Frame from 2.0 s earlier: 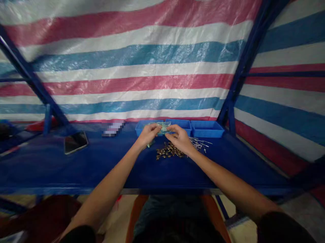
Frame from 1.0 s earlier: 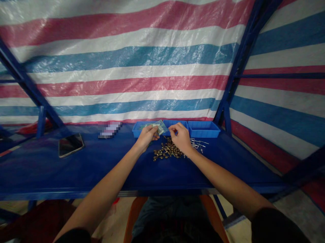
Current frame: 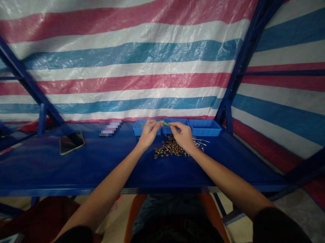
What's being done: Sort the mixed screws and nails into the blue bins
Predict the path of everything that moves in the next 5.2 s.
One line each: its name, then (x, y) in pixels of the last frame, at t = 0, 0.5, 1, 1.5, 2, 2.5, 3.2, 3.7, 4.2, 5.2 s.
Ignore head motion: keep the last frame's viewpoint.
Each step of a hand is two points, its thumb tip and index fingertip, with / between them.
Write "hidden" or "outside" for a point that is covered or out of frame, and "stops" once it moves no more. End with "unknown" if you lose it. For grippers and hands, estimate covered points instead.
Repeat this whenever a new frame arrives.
small green plastic packet: (165, 124) (166, 126) (164, 128) (150, 125) (150, 125) (150, 125) hidden hidden hidden hidden
small green plastic packet: (148, 142) (148, 142) (148, 142) (148, 142) (146, 143) (154, 134) (157, 123) (162, 126) (160, 128) (165, 126)
left hand: (160, 123)/(164, 126) (164, 130)/(166, 126) (163, 124)/(166, 130) (146, 126)/(141, 124) (154, 129)/(154, 128) (146, 119)/(148, 121) (156, 123)/(155, 121) (157, 125)/(158, 124) (157, 125)/(155, 121) (162, 127)/(162, 125)
right hand: (171, 126)/(167, 126) (170, 125)/(167, 128) (171, 131)/(162, 126) (163, 138)/(160, 132) (146, 151)/(144, 144) (156, 135)/(152, 126) (166, 121)/(165, 123) (165, 125)/(167, 120) (164, 125)/(164, 127) (168, 123)/(169, 126)

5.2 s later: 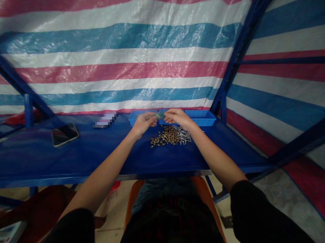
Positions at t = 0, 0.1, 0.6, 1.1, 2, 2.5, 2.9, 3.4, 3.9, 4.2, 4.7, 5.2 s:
small green plastic packet: (160, 116) (160, 117) (158, 118) (147, 116) (143, 117) stops
small metal screw: hidden hidden hidden hidden hidden hidden hidden hidden hidden (165, 126) (168, 121) (200, 105)
left hand: (157, 118)/(157, 115) (157, 118)/(157, 116) (155, 116)/(154, 115) (149, 118)/(147, 112) (172, 140)/(172, 128) (156, 125)/(156, 117) (154, 123)/(154, 121) (151, 136)/(153, 137) (164, 124)/(160, 132) (164, 123)/(161, 132) (165, 125)/(165, 131) (155, 139)/(157, 135)
right hand: (164, 114)/(164, 116) (164, 114)/(164, 117) (167, 111)/(166, 115) (165, 121)/(165, 120) (181, 138)/(179, 128) (178, 123)/(180, 113) (182, 125)/(180, 117) (181, 124)/(180, 117) (168, 128)/(166, 122) (167, 127)/(166, 127) (172, 120)/(170, 121) (197, 105)/(198, 104)

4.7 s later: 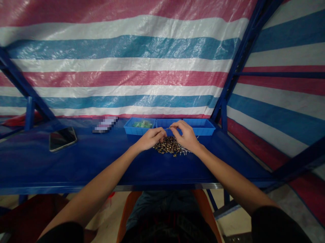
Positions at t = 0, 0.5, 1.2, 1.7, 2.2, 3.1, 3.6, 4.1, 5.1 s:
small metal screw: (168, 128) (201, 113) hidden hidden hidden hidden hidden hidden hidden
thin metal nail: hidden hidden hidden hidden (164, 131) (167, 132) (186, 118) (205, 110) hidden
left hand: (166, 132)/(165, 139) (155, 147)/(157, 142) (156, 144)/(158, 145) (153, 146)/(156, 145) (162, 135)/(161, 133) (165, 132)/(167, 133) (164, 137)/(164, 139) (156, 148)/(156, 147) (165, 133)/(164, 140)
right hand: (173, 128)/(170, 129) (199, 114)/(200, 112) (185, 122)/(184, 121) (181, 125)/(180, 123) (168, 136)/(165, 133) (168, 134)/(167, 134) (188, 120)/(186, 119) (195, 121)/(195, 116) (165, 139)/(166, 139)

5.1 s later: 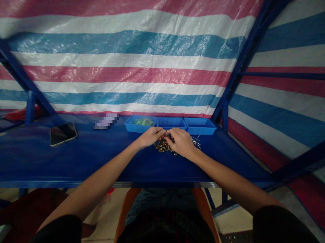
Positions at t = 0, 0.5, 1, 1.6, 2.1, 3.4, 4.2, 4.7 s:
small metal screw: (166, 133) (168, 131) (198, 110) hidden hidden hidden hidden hidden
left hand: (166, 132)/(164, 138) (167, 134)/(167, 133) (161, 131)/(165, 129) (156, 139)/(157, 140) (164, 133)/(162, 139) (161, 141)/(164, 141) (171, 139)/(171, 137) (169, 133)/(168, 139)
right hand: (166, 137)/(167, 137) (171, 131)/(170, 135) (198, 114)/(193, 114) (186, 122)/(185, 121) (166, 138)/(165, 136) (171, 153)/(167, 154) (168, 134)/(169, 137) (173, 133)/(169, 132)

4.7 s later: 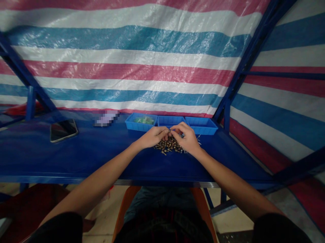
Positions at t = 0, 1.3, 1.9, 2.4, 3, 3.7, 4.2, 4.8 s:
left hand: (169, 131)/(168, 138) (165, 131)/(162, 138) (169, 133)/(165, 141) (171, 135)/(169, 142) (172, 137)/(170, 139) (161, 150)/(164, 143) (160, 139)/(162, 140) (169, 138)/(170, 132)
right hand: (173, 132)/(170, 131) (167, 141)/(166, 138) (169, 138)/(168, 138) (171, 140)/(169, 137) (172, 134)/(171, 137) (193, 116)/(196, 115) (176, 130)/(176, 127) (166, 140)/(165, 138)

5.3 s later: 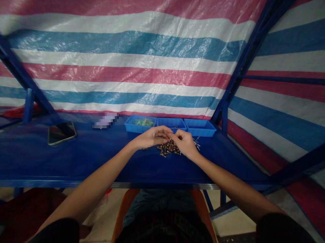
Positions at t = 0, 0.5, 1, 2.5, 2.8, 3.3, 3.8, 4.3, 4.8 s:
left hand: (168, 142)/(171, 135) (170, 135)/(169, 136) (171, 135)/(168, 143) (169, 134)/(169, 135) (168, 134)/(170, 135) (153, 150)/(154, 146) (160, 140)/(160, 140) (167, 138)/(165, 143) (169, 138)/(170, 139)
right hand: (169, 134)/(176, 142) (171, 134)/(171, 137) (170, 135)/(171, 135) (171, 136)/(171, 133) (179, 130)/(178, 129) (192, 120)/(193, 120) (172, 136)/(171, 133) (168, 140)/(166, 139) (169, 140)/(166, 135)

